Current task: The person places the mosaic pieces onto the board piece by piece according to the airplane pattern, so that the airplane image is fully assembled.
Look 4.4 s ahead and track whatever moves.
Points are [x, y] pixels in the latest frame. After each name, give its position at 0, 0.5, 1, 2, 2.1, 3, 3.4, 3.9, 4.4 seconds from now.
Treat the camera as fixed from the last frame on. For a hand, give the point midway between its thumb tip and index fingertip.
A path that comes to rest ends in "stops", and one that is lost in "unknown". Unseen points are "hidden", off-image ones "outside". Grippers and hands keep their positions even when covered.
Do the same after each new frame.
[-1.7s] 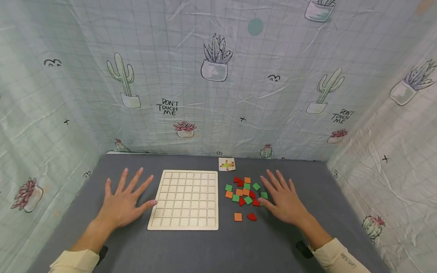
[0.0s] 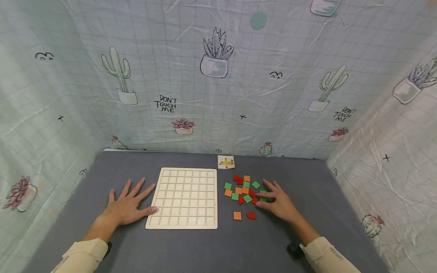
red quarter-circle mosaic tile: [255, 201] [255, 201] [255, 201] [256, 199] [256, 198] [254, 191] [249, 190] [245, 188] [243, 187]
right hand: [255, 201] [255, 202] [254, 202] [252, 202] [252, 200] [249, 193] [245, 192] [241, 191] [238, 190]

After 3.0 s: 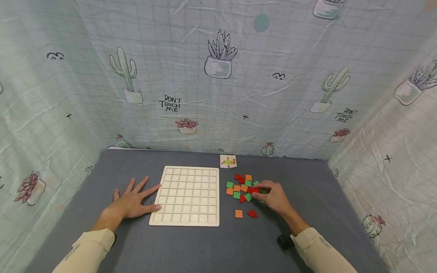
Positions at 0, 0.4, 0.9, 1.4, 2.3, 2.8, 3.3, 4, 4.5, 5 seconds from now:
red quarter-circle mosaic tile: [255, 190] [251, 189] [247, 187] [244, 186] [238, 186] [234, 186] [229, 185] [225, 186] [222, 185] [220, 186]
right hand: [251, 192] [247, 191] [243, 190] [240, 189] [233, 189] [229, 189] [225, 188] [221, 188] [218, 187] [216, 188]

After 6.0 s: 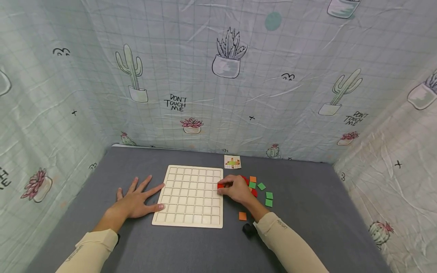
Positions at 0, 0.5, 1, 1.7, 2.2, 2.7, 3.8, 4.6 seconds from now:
right hand: [216, 189] [214, 188] [213, 187] [212, 188] [212, 187] [211, 187] [218, 184] [238, 202]

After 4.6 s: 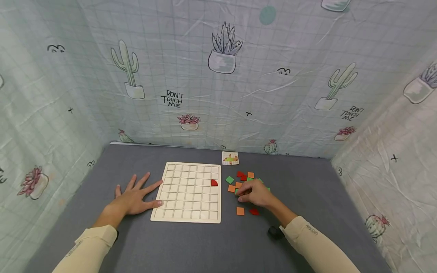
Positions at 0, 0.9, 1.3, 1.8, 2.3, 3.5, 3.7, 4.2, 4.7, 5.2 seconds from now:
orange square mosaic tile: [240, 211] [240, 211] [239, 211] [238, 209] [234, 205] [227, 199] [226, 199] [223, 197] [221, 195] [218, 192]
right hand: [236, 198] [238, 215] [239, 215] [237, 212] [234, 208] [227, 202] [226, 202] [223, 200] [221, 197] [217, 195]

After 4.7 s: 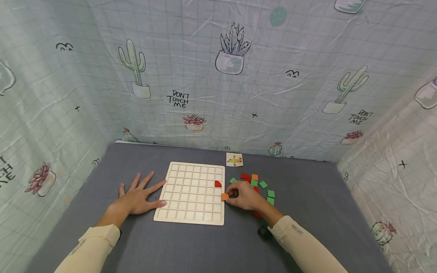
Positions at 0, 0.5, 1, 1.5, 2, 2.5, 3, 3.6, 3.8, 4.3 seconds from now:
orange square mosaic tile: [225, 196] [222, 194] [220, 192] stops
right hand: [224, 199] [221, 197] [219, 195] [217, 193] [217, 193] [223, 189] [241, 188] [256, 209] [257, 214] [257, 217]

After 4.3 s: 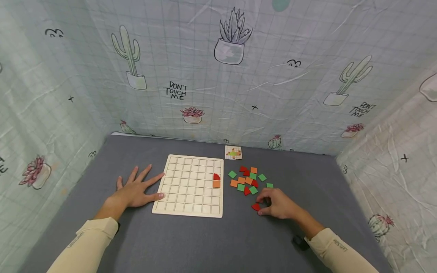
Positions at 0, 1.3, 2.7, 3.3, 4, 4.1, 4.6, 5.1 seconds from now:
red quarter-circle mosaic tile: [256, 207] [256, 205] [242, 197] [233, 194] [226, 192] [224, 192] [221, 192] [218, 192]
right hand: [256, 211] [252, 210] [238, 201] [229, 197] [221, 196] [221, 196] [217, 196] [214, 196]

